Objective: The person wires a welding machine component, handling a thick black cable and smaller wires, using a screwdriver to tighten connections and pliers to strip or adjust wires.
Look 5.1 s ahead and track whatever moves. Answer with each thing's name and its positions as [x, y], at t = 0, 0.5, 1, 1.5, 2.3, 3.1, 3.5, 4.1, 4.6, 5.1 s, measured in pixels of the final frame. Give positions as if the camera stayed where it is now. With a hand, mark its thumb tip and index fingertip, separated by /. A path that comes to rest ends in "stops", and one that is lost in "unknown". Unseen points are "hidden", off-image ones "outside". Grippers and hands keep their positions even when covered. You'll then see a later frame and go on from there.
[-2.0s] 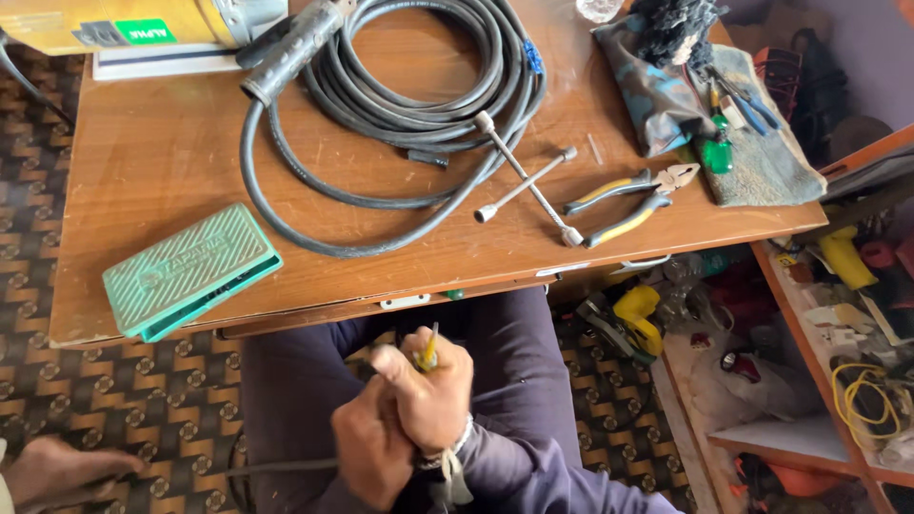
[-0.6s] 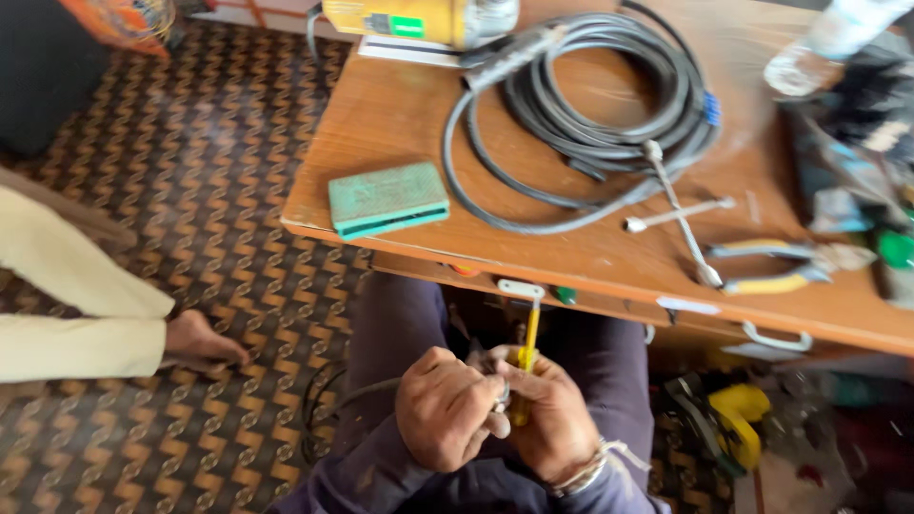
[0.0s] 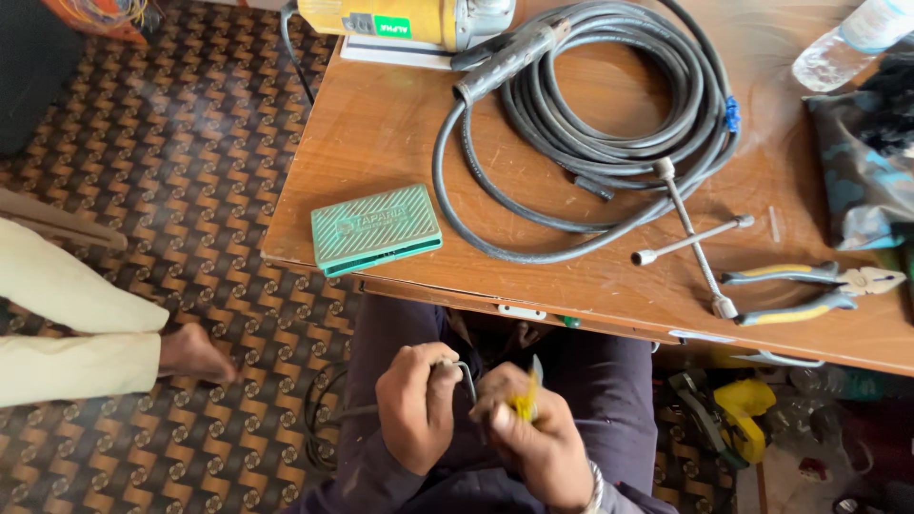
yellow screwdriver: [527, 400] [498, 500] [495, 480] [519, 364] [532, 413] [556, 388] [516, 413] [564, 348] [483, 418] [518, 374]
L-shaped hex key: [468, 380] [481, 504] [503, 456] [501, 352] hidden [526, 354] [506, 356] [523, 332] [500, 345] [478, 356]
thin dark cable: [354, 413] [347, 513] [374, 464] [402, 388] hidden [431, 365] [390, 384] [371, 372] [346, 382] [374, 383]
left hand: [449, 357]/[452, 359] [471, 502]/[472, 485] [493, 438]/[496, 435] [497, 368]/[493, 376] [483, 343]/[480, 365] [525, 350]/[523, 346] [495, 337]/[491, 362] [492, 352]/[483, 353] [472, 321]/[474, 351] [468, 325]/[467, 333]
right hand: [488, 419]/[481, 411] outside/[464, 506] [478, 484]/[486, 456] [513, 367]/[506, 337] [516, 399]/[522, 384] [519, 389]/[516, 370] [512, 373]/[512, 349] [519, 346]/[517, 331] [483, 393]/[466, 367] [477, 379]/[480, 359]

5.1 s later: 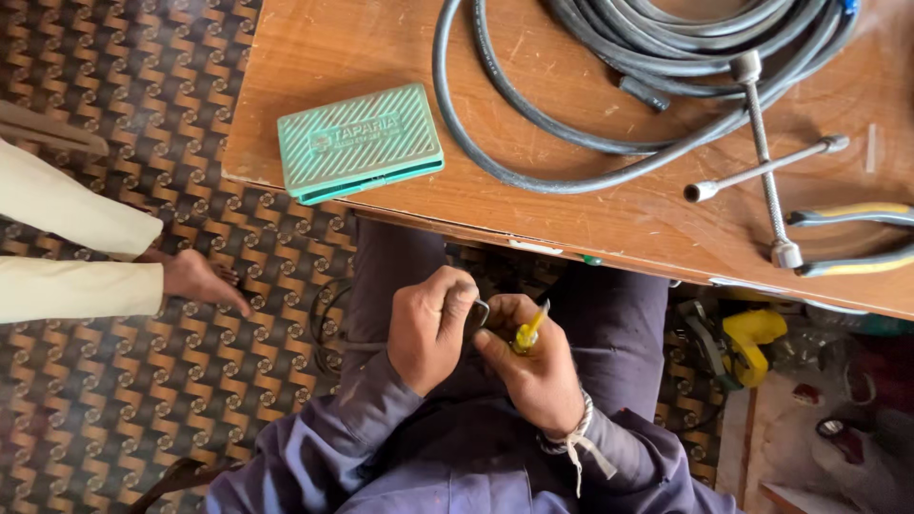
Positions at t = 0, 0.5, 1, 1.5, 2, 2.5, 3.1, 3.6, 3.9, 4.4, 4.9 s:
yellow screwdriver: [528, 333] [558, 316] [582, 307] [609, 178] [596, 281] [514, 342] [560, 300] [562, 316] [559, 321] [552, 303] [507, 342]
L-shaped hex key: [483, 311] [510, 311] [534, 309] [600, 138] [551, 166] stops
black rubber connector sleeve: hidden hidden hidden hidden hidden hidden hidden hidden hidden [462, 320] [446, 310]
thin dark cable: [357, 347] [362, 342] [357, 338] [346, 343] [343, 342] [345, 337] [363, 337] [377, 334] [379, 335] [358, 330] [349, 325]
metal connector plug: hidden hidden hidden hidden hidden hidden hidden hidden hidden [467, 307] [460, 288]
left hand: [471, 280]/[469, 288] [496, 301]/[503, 297] [438, 271]/[486, 288] [466, 292]/[479, 293] [463, 295]/[478, 294] [465, 315]/[456, 304] [495, 334]/[486, 326] [497, 331]/[488, 339] [492, 328]/[490, 340] [461, 310]/[481, 309] [450, 291]/[469, 291]
right hand: [480, 336]/[484, 313] [512, 330]/[504, 317] [543, 311]/[538, 299] [595, 181]/[609, 161] [587, 223]/[589, 204] [479, 314]/[475, 290] [516, 307]/[510, 316] [514, 322]/[504, 327] [512, 322]/[504, 328] [558, 331]/[547, 294] [507, 361]/[502, 320]

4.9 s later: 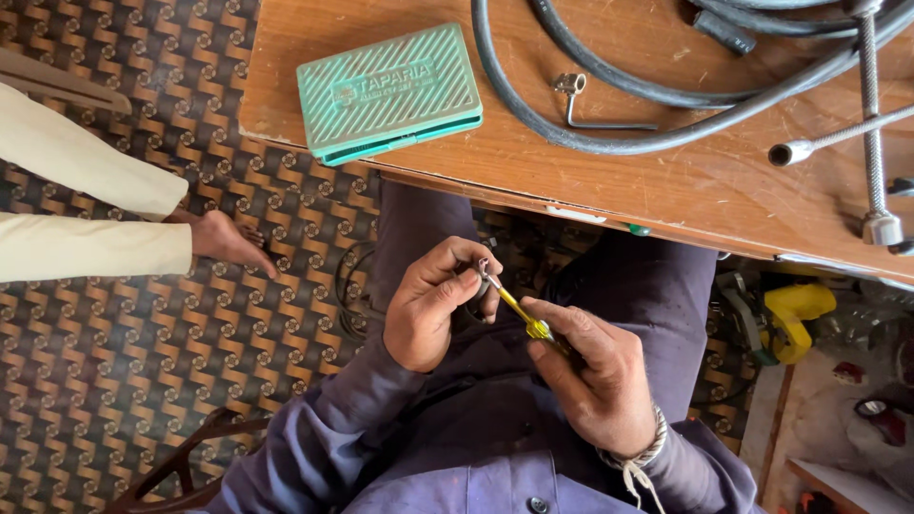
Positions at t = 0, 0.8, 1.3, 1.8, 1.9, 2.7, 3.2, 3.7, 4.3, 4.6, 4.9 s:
yellow screwdriver: [536, 327] [542, 326] [538, 325] [529, 332] [548, 324] [524, 303] [529, 296] [614, 277] [720, 176] [595, 292] [509, 304]
black rubber connector sleeve: [468, 293] [480, 282] [476, 290] [484, 292] [467, 282] [479, 302] [486, 301] [461, 289] [452, 287] [451, 284] [438, 303]
thin dark cable: [364, 311] [373, 311] [381, 313] [389, 308] [379, 309] [370, 307] [373, 311] [365, 311] [353, 304] [341, 298] [337, 315]
small dark red locking piece: hidden hidden hidden hidden hidden hidden hidden [585, 287] [681, 200] [747, 141] [747, 141]
metal connector plug: [483, 268] [492, 269] [498, 274] hidden hidden hidden hidden hidden hidden hidden [441, 278]
left hand: [473, 273]/[493, 271] [490, 279]/[500, 274] [501, 281]/[497, 273] [496, 283]/[498, 266] [488, 279]/[492, 272] [500, 312]/[506, 312] [505, 310]/[508, 310] [476, 296]/[477, 294] [462, 288]/[468, 290] [446, 274]/[479, 258] [436, 284]/[469, 251]
right hand: [535, 346]/[530, 303] [541, 341]/[535, 301] [537, 343]/[533, 302] [526, 354]/[527, 310] [546, 343]/[548, 308] [514, 313]/[515, 294] [521, 303]/[524, 287] [592, 287]/[585, 279] [691, 182]/[725, 160] [576, 290]/[582, 273] [485, 329]/[490, 304]

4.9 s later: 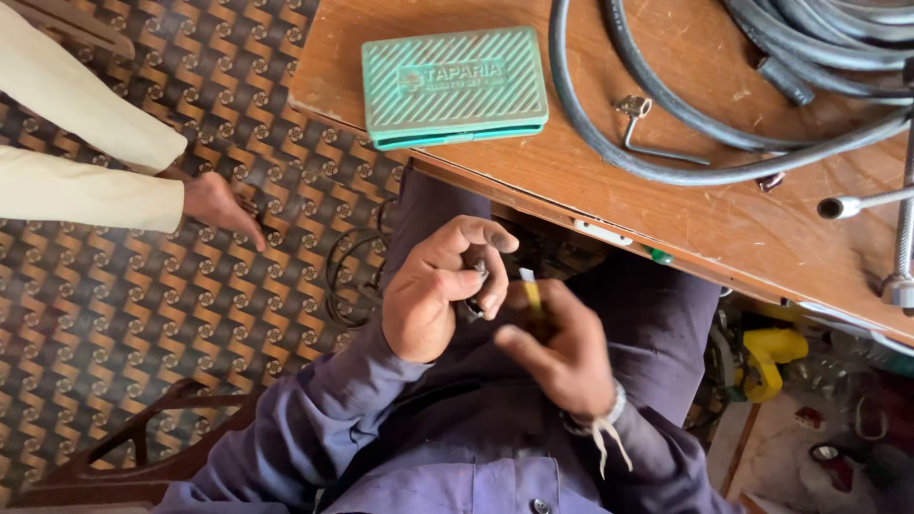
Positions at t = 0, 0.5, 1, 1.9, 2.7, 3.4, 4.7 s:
yellow screwdriver: [534, 303] [568, 278] [614, 306] [776, 351] [786, 192] stops
black rubber connector sleeve: [474, 293] [563, 304] [603, 333] [802, 359] [720, 419] hidden hidden
coiled thick black welding cable: [821, 50] [821, 50] [821, 50] [821, 50] [821, 50] [821, 50] outside
thin dark cable: [363, 293] [355, 301] [356, 270] [356, 270] hidden hidden hidden
metal connector plug: [480, 268] hidden hidden [550, 326] [563, 435] hidden hidden
left hand: [476, 274]/[509, 245] [472, 331]/[464, 283] [329, 271]/[315, 254] [543, 346]/[558, 301] [575, 425]/[542, 408] [767, 274]/[755, 251] [691, 160]/[687, 141]
right hand: [506, 324]/[514, 300] [532, 330]/[527, 304] [562, 336]/[569, 308] [767, 362]/[807, 323] [673, 400]/[688, 379] outside outside

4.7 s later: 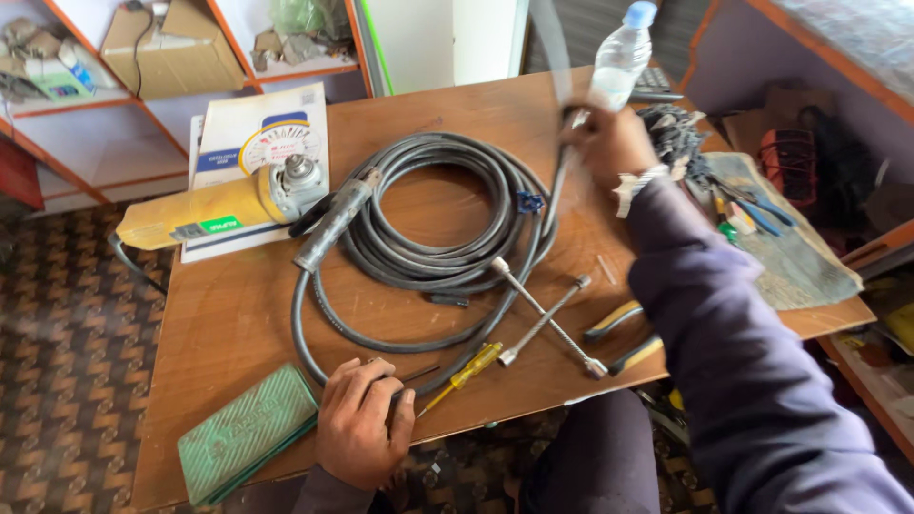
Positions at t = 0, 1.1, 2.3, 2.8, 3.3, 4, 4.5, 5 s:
black rubber connector sleeve: hidden hidden [589, 201] [634, 202] [697, 203] hidden hidden hidden
metal cross socket wrench: [547, 317] [547, 317] [547, 317] [547, 317] [543, 363] [577, 299] [664, 216] [647, 223]
left hand: [407, 393]/[397, 386] [403, 396]/[392, 391] [410, 400]/[398, 396] [404, 397]/[392, 397] [552, 423]/[556, 360] [587, 323]/[590, 280] [680, 236]/[676, 217] outside
right hand: [569, 137]/[564, 122] [531, 188]/[551, 193] [567, 172]/[546, 170] [617, 160]/[630, 152] [681, 179]/[692, 173] [780, 300]/[809, 285] [782, 392]/[814, 358] [776, 475]/[782, 446]

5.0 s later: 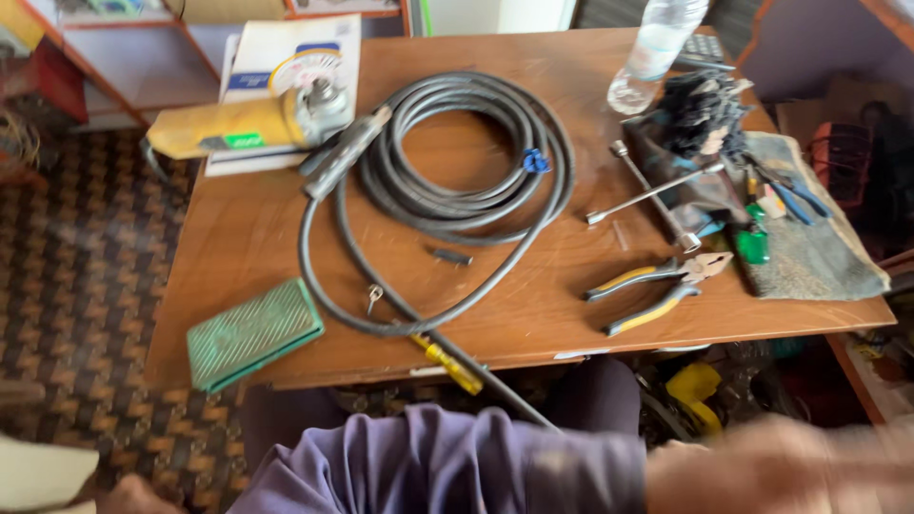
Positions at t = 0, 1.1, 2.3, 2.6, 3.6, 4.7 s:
black rubber connector sleeve: hidden [551, 417] [510, 385] [504, 424] [505, 496] [587, 509]
coiled thick black welding cable: [457, 197] [410, 229] [438, 198] [430, 199] [429, 205] [432, 206]
left hand: [804, 455]/[836, 445] outside [466, 434]/[514, 467] [450, 439]/[514, 405] [478, 503]/[523, 488] outside
right hand: [729, 437]/[742, 412] [587, 421]/[563, 369] [511, 400]/[512, 340] [492, 457]/[500, 393] [484, 500]/[491, 474] [758, 469]/[687, 477]

